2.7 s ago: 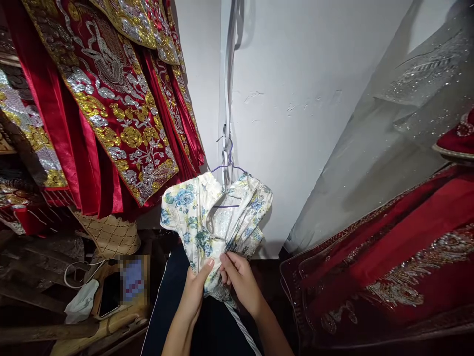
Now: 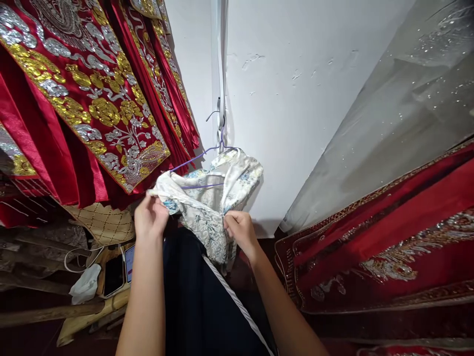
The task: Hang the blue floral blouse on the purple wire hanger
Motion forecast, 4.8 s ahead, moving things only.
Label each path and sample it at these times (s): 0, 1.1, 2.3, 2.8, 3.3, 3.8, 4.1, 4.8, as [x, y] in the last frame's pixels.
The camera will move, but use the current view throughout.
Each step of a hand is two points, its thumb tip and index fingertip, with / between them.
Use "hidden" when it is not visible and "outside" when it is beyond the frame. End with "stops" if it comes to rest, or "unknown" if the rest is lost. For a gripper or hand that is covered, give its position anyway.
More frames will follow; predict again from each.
blue floral blouse: [211, 210] [222, 259] [220, 218] [230, 214] [247, 208] [242, 202] [240, 207] [244, 198]
purple wire hanger: [215, 161] [225, 162] [234, 157] [228, 158] [228, 148] [234, 140] [235, 146] [242, 131]
left hand: [151, 190]/[156, 194] [212, 225]/[215, 219] [174, 187]/[172, 193] [175, 174]/[186, 167] [180, 167]/[183, 158] [179, 154]/[181, 152] [188, 162]/[189, 154] [188, 144]/[195, 141]

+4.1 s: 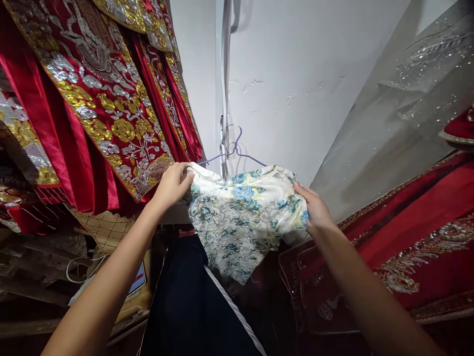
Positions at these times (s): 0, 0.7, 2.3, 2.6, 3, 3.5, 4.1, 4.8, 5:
blue floral blouse: [242, 216] [245, 207] [221, 220] [216, 227] [202, 229] [205, 230] [222, 219] [210, 211] [218, 205]
purple wire hanger: [236, 158] [242, 145] [219, 166] [218, 180] [217, 179] stops
left hand: [193, 173]/[194, 166] [194, 157]/[200, 154] [175, 222]/[190, 219] [203, 243]/[202, 237] [202, 248]/[200, 237] [208, 250]/[206, 240] [218, 250]/[218, 257] [214, 229]/[216, 222] [211, 209]/[213, 214]
right hand: [292, 181]/[286, 183] [307, 153]/[300, 162] [284, 172]/[279, 176] [279, 227]/[277, 229] [216, 238]/[220, 253] [222, 239]/[226, 251] [215, 245]/[214, 258] [224, 189]/[223, 198] [225, 192]/[223, 202]

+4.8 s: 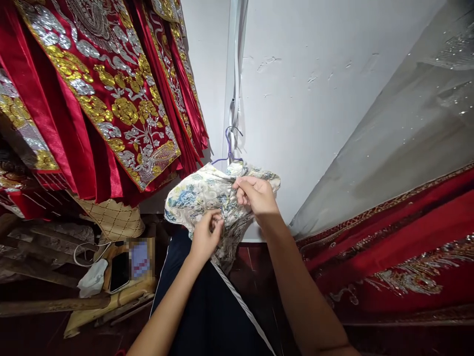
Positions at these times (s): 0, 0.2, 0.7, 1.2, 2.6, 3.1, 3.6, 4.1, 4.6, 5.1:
blue floral blouse: [218, 203] [228, 197] [224, 207] [221, 211] [244, 268] [214, 242] [217, 245] [228, 231] [235, 230] [229, 219]
purple wire hanger: [229, 161] [229, 161] [229, 161] [229, 161] [229, 161] [229, 161] [229, 161] [249, 173] [234, 170] [232, 166]
left hand: [222, 221]/[223, 214] [220, 201]/[222, 206] [218, 192]/[207, 173] [199, 174]/[203, 178] [240, 258]/[241, 253] [197, 251]/[185, 261] [182, 240]/[180, 243] [202, 200]/[204, 187] [194, 195]/[200, 191] [187, 188]/[192, 184]
right hand: [235, 179]/[233, 189] [237, 182]/[234, 193] [234, 188]/[234, 200] [223, 198]/[224, 207] [234, 248]/[239, 255] [230, 203]/[222, 188] [245, 208]/[245, 204] [245, 211]/[245, 208] [263, 189]/[258, 176] [258, 183]/[257, 172]

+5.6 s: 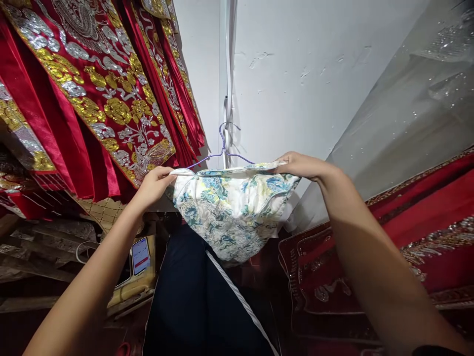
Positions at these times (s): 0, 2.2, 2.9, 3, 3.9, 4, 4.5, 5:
blue floral blouse: [233, 208] [241, 199] [240, 195] [244, 194] [223, 205] [224, 255] [200, 281] [206, 244]
purple wire hanger: [224, 159] [227, 149] [228, 141] [228, 137] [192, 159] [189, 180] [181, 239] [200, 204]
left hand: [177, 176]/[180, 179] [185, 172]/[186, 178] [188, 163]/[191, 162] [192, 158]/[195, 156] [177, 174]/[180, 174] [186, 183]/[189, 188] [214, 199]/[201, 219] [189, 210]/[206, 217]
right hand: [269, 174]/[276, 172] [297, 166]/[290, 166] [298, 161]/[292, 158] [302, 156]/[296, 154] [259, 191]/[249, 183] [273, 284]/[239, 258] [237, 197]/[233, 193] unknown

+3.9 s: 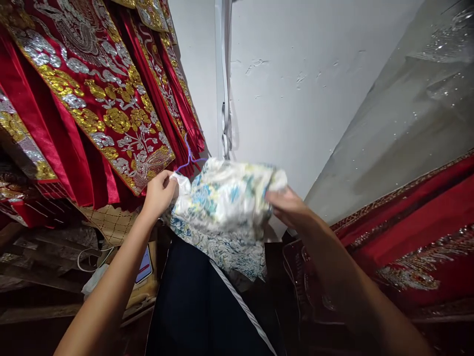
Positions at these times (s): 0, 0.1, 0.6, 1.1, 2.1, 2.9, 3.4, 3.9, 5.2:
blue floral blouse: [222, 211] [224, 263] [199, 290] [206, 251] [213, 211] [215, 213] [224, 206] [223, 206] [230, 214]
purple wire hanger: [190, 164] [188, 186] [180, 246] [197, 212] [225, 156] [227, 153] [234, 150] stops
left hand: [176, 179]/[179, 180] [185, 189]/[188, 193] [211, 205]/[199, 225] [189, 216]/[206, 223] [206, 244]/[211, 244] [210, 247]/[214, 245] [221, 248]/[219, 238] [221, 249]/[224, 249] [223, 169]/[227, 160]
right hand: [258, 196]/[247, 188] [274, 293]/[239, 266] [236, 202]/[232, 197] unknown

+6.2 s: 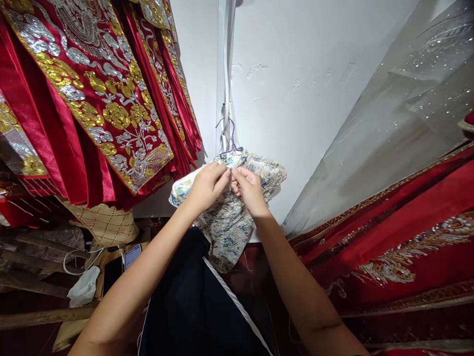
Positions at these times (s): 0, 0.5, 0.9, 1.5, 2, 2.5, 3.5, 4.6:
blue floral blouse: [228, 206] [210, 201] [219, 235] [235, 257] [214, 233] [226, 232] [218, 219] [234, 217]
purple wire hanger: [233, 151] [214, 164] [197, 158] [197, 158] [197, 158] [197, 158] [230, 165] [231, 162]
left hand: [230, 173]/[223, 184] [150, 185]/[154, 191] [186, 228]/[187, 238] [226, 244]/[230, 248] [207, 249]/[202, 258] [189, 229]/[190, 233] [177, 198]/[177, 197] [193, 171]/[199, 167]
right hand: [231, 169]/[233, 181] [234, 214]/[236, 225] [230, 239]/[236, 252] [231, 234]/[234, 237] [213, 185]/[211, 190] [260, 194]/[264, 199] [260, 190]/[264, 191] [273, 184]/[287, 164]

